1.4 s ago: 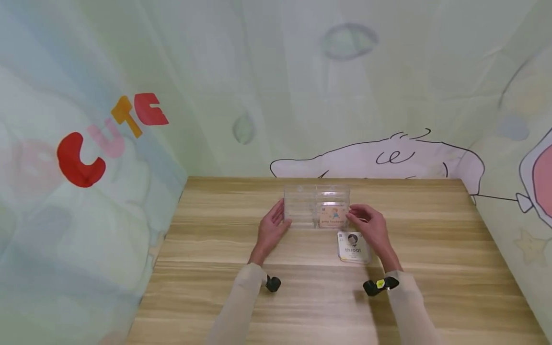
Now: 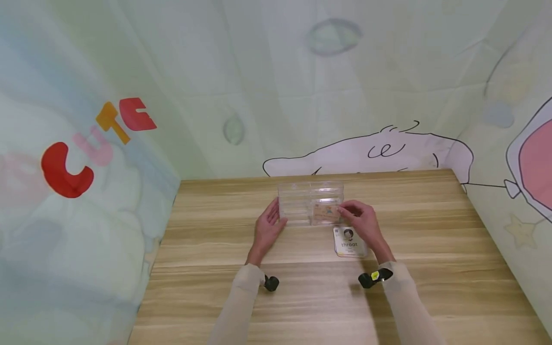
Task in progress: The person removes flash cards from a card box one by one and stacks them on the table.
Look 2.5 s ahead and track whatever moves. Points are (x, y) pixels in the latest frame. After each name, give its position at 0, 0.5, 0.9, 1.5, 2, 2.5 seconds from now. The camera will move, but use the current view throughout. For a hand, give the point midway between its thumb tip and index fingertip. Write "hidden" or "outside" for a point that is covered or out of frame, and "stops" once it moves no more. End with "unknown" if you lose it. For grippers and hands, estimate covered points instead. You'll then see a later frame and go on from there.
orange play football flash card: (327, 212) (339, 217) (345, 225) (350, 238) stops
right hand: (328, 207) (340, 208) (346, 214) (350, 225) stops

